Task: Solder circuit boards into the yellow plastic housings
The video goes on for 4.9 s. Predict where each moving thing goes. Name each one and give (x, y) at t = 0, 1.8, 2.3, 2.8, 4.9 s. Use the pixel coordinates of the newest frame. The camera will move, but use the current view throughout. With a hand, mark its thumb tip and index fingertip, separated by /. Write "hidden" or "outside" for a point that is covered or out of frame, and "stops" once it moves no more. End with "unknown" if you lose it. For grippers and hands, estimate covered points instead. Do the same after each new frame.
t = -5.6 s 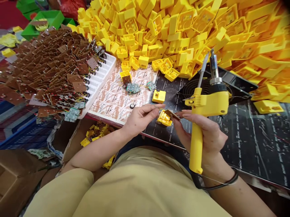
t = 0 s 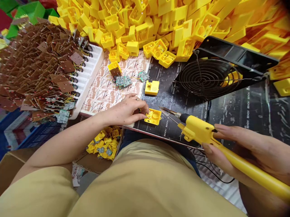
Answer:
yellow soldering gun: (199, 130) (191, 83) (183, 71) (180, 91) (189, 140)
yellow plastic housing: (152, 87) (152, 87) (166, 99) (166, 107) (158, 115)
left hand: (146, 115)/(145, 115) (145, 116)/(144, 119) (149, 126)/(152, 110) (115, 113)/(115, 93) (146, 115)/(146, 117)
right hand: (202, 140)/(219, 124) (168, 103)/(162, 98) (166, 99)/(165, 91) (167, 114)/(166, 106) (191, 150)/(199, 155)

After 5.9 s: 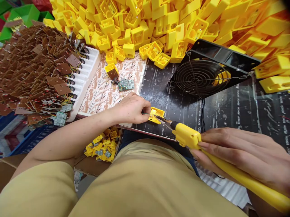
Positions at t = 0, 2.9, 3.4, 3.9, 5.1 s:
yellow soldering gun: (188, 136) hidden hidden (216, 104) (181, 108)
yellow plastic housing: (156, 115) (98, 139) hidden hidden hidden
yellow plastic housing: (111, 69) (111, 69) (115, 67) (155, 116) (161, 118)
left hand: (146, 115)/(145, 117) (102, 143)/(116, 132) (119, 75)/(114, 67) (148, 119)/(165, 116) (145, 105)/(145, 107)

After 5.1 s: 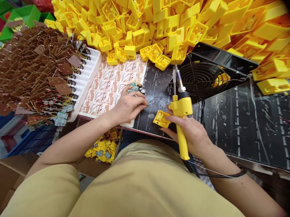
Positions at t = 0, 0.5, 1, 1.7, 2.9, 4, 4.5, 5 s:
yellow soldering gun: (182, 108) (194, 121) (210, 137) (189, 143) (204, 134) (201, 136) (199, 136) (197, 136)
yellow plastic housing: (162, 119) (157, 118) stops
left hand: (146, 106)/(146, 108) (148, 114)/(146, 116) (148, 115)/(146, 116) (146, 116)/(147, 118) (146, 115)/(147, 119) (148, 113)/(149, 115) (148, 114)/(147, 115) (150, 109)/(149, 110)

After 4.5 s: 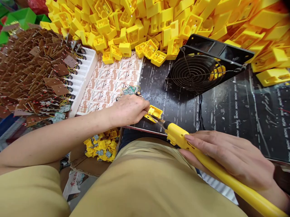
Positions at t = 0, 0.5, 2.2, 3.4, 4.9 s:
yellow soldering gun: (194, 130) (192, 130) (202, 108) (214, 131) hidden
left hand: (144, 111)/(144, 112) (146, 106)/(145, 107) (147, 106)/(146, 107) (148, 113)/(148, 116) (147, 115)/(142, 118)

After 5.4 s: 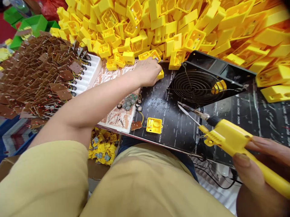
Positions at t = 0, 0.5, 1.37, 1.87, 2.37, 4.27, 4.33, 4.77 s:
yellow soldering gun: hidden (203, 115) (164, 94) (190, 115) hidden (188, 138) (185, 138) (181, 135)
yellow plastic housing: (159, 74) (155, 104) (152, 109) (153, 110) (153, 110) (155, 113) stops
left hand: (156, 82)/(156, 79) (138, 83)/(136, 86) (132, 89)/(136, 90) (144, 108)/(143, 110) (145, 104)/(144, 105) (144, 114)/(145, 115) stops

